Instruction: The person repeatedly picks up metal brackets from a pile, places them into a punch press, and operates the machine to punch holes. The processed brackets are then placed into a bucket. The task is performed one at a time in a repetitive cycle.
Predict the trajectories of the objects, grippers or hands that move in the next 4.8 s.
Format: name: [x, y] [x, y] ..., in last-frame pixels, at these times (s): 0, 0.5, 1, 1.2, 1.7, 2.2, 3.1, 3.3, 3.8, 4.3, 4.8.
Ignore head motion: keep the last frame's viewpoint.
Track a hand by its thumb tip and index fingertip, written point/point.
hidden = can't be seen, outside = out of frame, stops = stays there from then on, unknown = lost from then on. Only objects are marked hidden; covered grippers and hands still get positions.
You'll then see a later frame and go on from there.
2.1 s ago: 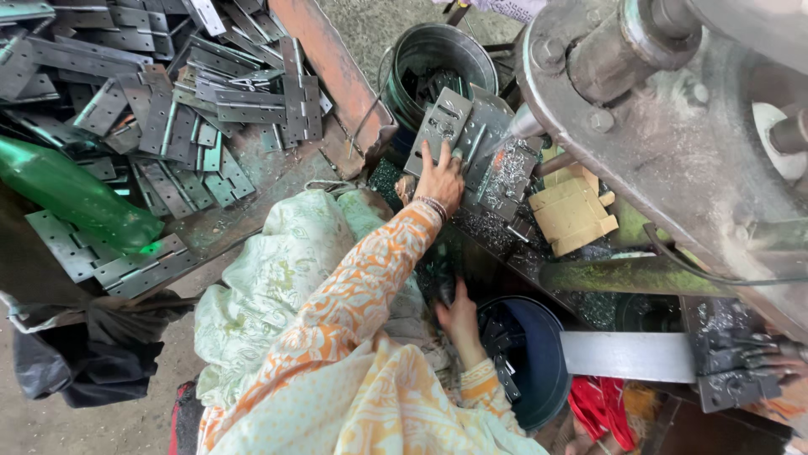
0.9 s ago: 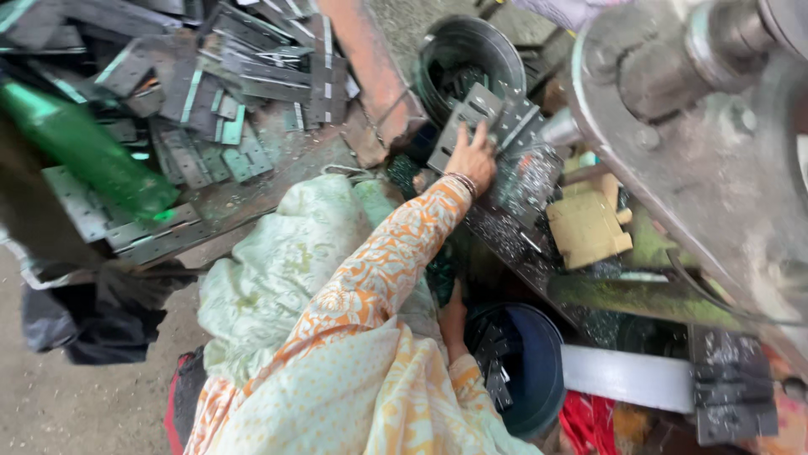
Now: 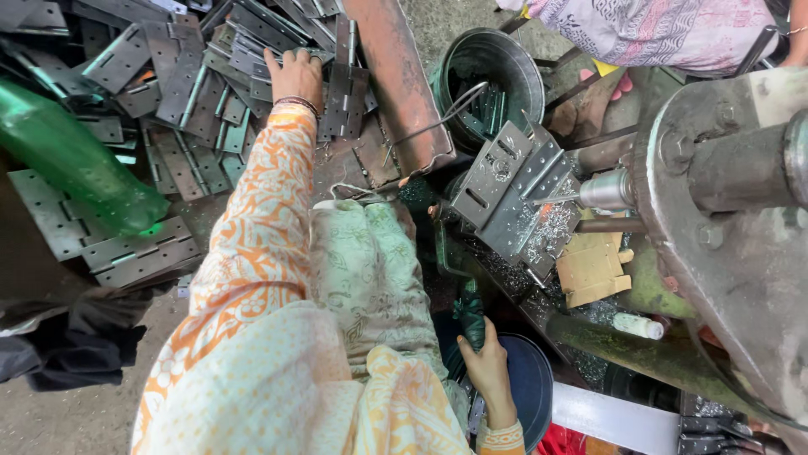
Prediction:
press lever with dark green grip: [471, 316] [471, 317] [472, 319] [473, 321] [474, 323] [475, 320] [477, 322] [474, 322] [472, 321] [447, 318] [453, 317]
bunch of steel hinge brackets: [288, 73] [317, 122] [308, 149] [298, 146] [307, 185] hidden hidden hidden hidden hidden hidden
rust-stained steel hinge bracket: hidden hidden hidden hidden [285, 79] [321, 165] hidden hidden hidden hidden hidden
steel hinge bracket: hidden hidden hidden hidden hidden [293, 178] [425, 178] [516, 222] [501, 214] [511, 207] [522, 192]
left hand: [310, 81]/[311, 69] [316, 162]/[317, 157] [296, 145]/[298, 136] [292, 139]/[282, 122] [271, 93]/[276, 73] [301, 178]/[277, 161] [411, 170]/[409, 134] [510, 258]/[512, 222] [488, 248]/[490, 226] [495, 238]/[500, 220] [503, 234]/[496, 218]
right hand: [461, 337]/[481, 315] [458, 339]/[478, 316] [458, 336]/[477, 314] [459, 336]/[478, 312] [459, 335]/[479, 313] [460, 335]/[479, 312] [458, 333]/[484, 310] [457, 335]/[483, 311] [456, 334]/[484, 308] [428, 324]/[456, 304] [439, 332]/[469, 311]

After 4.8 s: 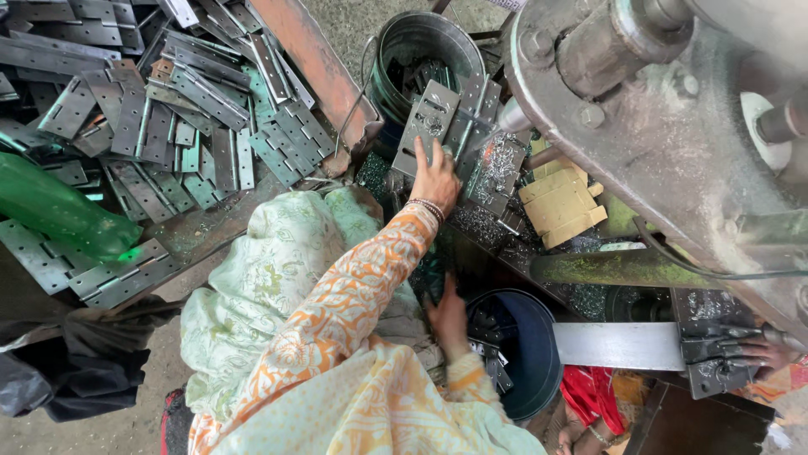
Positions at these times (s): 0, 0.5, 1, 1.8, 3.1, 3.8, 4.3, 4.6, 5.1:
press lever with dark green grip: [432, 276] [441, 275] [429, 272] [438, 278] [449, 284] [438, 283] [438, 283] [434, 278] [434, 276]
steel hinge bracket: [463, 143] [470, 138] [474, 130] [476, 120] [457, 184] [491, 202] [455, 175] [450, 171] [452, 167]
left hand: [456, 186]/[448, 173] [459, 172]/[451, 160] [455, 174]/[455, 158] [459, 153]/[456, 141] [431, 218]/[433, 198] [456, 190]/[458, 172] [437, 215]/[440, 188] [433, 206]/[433, 188] [435, 198]/[428, 184]
right hand: [426, 295]/[451, 271] [434, 298]/[453, 273] [423, 291]/[444, 271] [431, 295]/[449, 272] [437, 294]/[458, 268] [513, 224]/[519, 219] [444, 247]/[457, 216] [430, 304]/[453, 271] [427, 302]/[451, 273]

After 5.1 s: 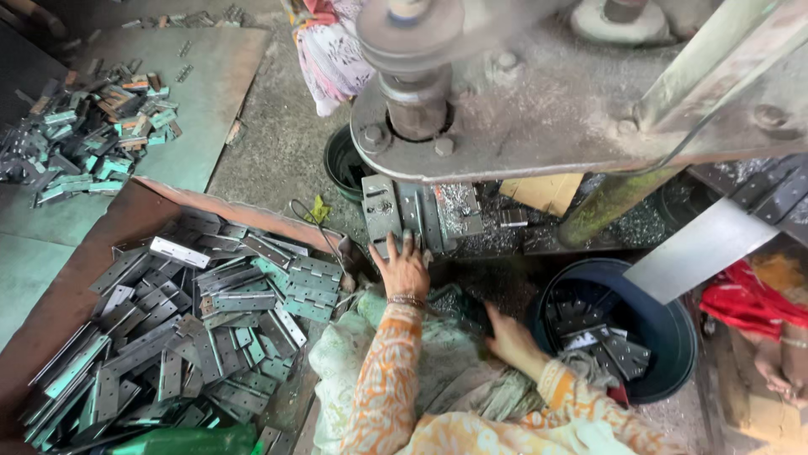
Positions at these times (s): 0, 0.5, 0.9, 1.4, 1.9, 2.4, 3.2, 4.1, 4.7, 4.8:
steel hinge bracket: [420, 219] [413, 209] [419, 212] [419, 199] [405, 196] [389, 179] stops
steel hinge bracket: hidden hidden hidden hidden hidden [274, 328] [256, 333] [420, 228] [418, 213] [420, 216]
left hand: [423, 252]/[413, 244] [414, 242]/[407, 230] [415, 235]/[409, 221] [412, 236]/[408, 221] [425, 223]/[413, 206] [299, 327]/[275, 323] [279, 342]/[245, 339] [440, 265]/[434, 247] [434, 251]/[434, 235] [434, 249]/[435, 230]
right hand: [485, 336]/[488, 297] [474, 334]/[479, 301] [481, 344]/[484, 308] [481, 340]/[484, 305] [482, 332]/[486, 300] [481, 328]/[482, 298] [478, 325]/[480, 295] [474, 323]/[479, 286] [476, 332]/[481, 299] [474, 332]/[477, 299]

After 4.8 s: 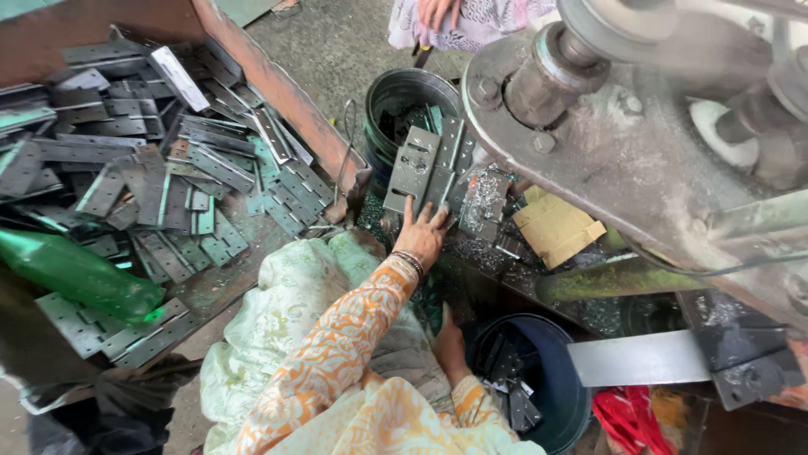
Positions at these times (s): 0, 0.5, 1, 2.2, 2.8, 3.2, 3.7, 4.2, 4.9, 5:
press lever with dark green grip: [432, 307] [441, 302] [430, 310] [429, 316] [438, 307] [435, 307] [443, 304] [446, 319] stops
steel hinge bracket: [444, 196] [447, 191] [446, 181] [453, 169] [454, 152] [461, 155] [444, 212] [449, 225] [448, 220] [448, 212]
left hand: [440, 232]/[449, 215] [434, 225]/[428, 214] [442, 219]/[433, 208] [448, 206]/[442, 193] [446, 185]/[443, 175] [451, 186]/[448, 171] [428, 254]/[427, 228] [432, 246]/[433, 228] [441, 233]/[435, 200] [444, 252]/[438, 222]
right hand: [425, 322]/[444, 296] [441, 320]/[458, 290] [428, 326]/[448, 299] [428, 330]/[448, 304] [436, 325]/[454, 298] [432, 329]/[452, 303] [440, 322]/[456, 294] [463, 293]/[474, 276] [456, 259]/[458, 246] [450, 262]/[451, 242]

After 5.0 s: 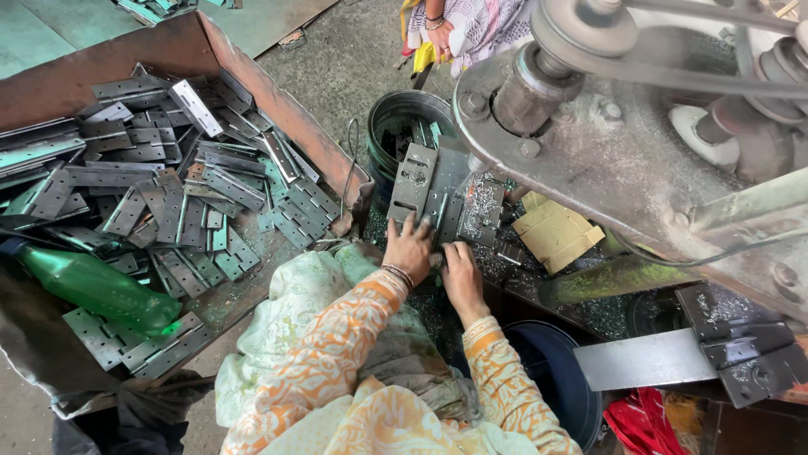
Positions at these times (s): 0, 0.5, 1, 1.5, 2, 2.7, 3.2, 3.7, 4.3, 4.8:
press lever with dark green grip: [441, 318] [433, 318] [438, 312] [441, 311] [431, 312] [436, 311] [426, 309] [430, 306] [433, 304] [435, 312]
steel hinge bracket: [441, 216] [438, 203] [439, 202] [440, 198] [437, 186] [442, 167] [441, 160] stops
steel hinge bracket: hidden hidden hidden hidden hidden hidden hidden [275, 225] [273, 218] [393, 200]
left hand: [438, 254]/[432, 227] [429, 239]/[424, 228] [431, 238]/[426, 227] [433, 233]/[425, 222] [432, 219]/[426, 211] [433, 203]/[430, 193] [427, 208]/[426, 196] [296, 228]/[270, 217] [285, 223]/[253, 217] [391, 201]/[376, 183]
right hand: [444, 263]/[444, 244] [434, 336]/[450, 306] [440, 329]/[456, 303] [442, 331]/[457, 303] [436, 329]/[453, 302] [435, 333]/[451, 308] [427, 329]/[446, 303] [433, 329]/[445, 305] stops

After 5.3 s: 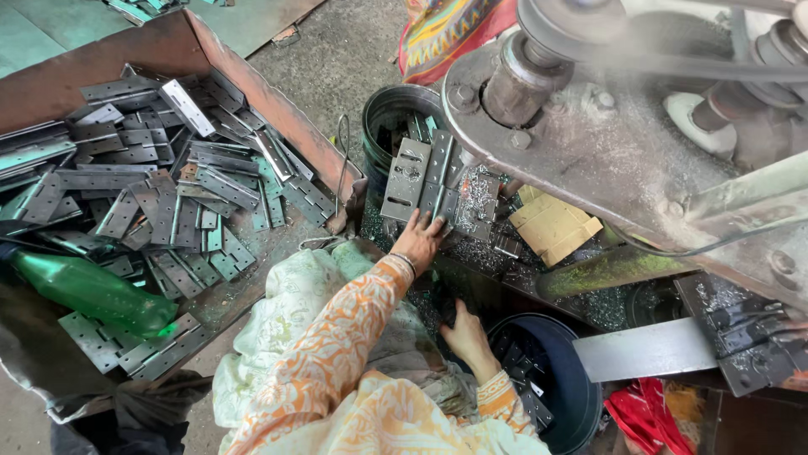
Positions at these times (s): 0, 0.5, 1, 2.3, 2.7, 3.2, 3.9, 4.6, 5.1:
steel hinge bracket: [437, 206] [438, 198] [440, 194] [440, 182] [445, 178] [446, 169] [449, 156] [434, 226] [469, 244]
left hand: [431, 247]/[445, 228] [435, 234]/[449, 220] [434, 237]/[452, 221] [438, 224]/[430, 216] [435, 212]/[432, 201] [436, 203]/[434, 191] [436, 188]/[435, 177] [420, 258]/[420, 238] [443, 240]/[444, 230]
right hand: [443, 324]/[459, 298] [432, 328]/[446, 303] [431, 324]/[449, 300] [430, 324]/[449, 299] [441, 327]/[458, 300] [433, 326]/[450, 301] [424, 327]/[444, 303] [438, 324]/[454, 296] [484, 262]/[485, 254]

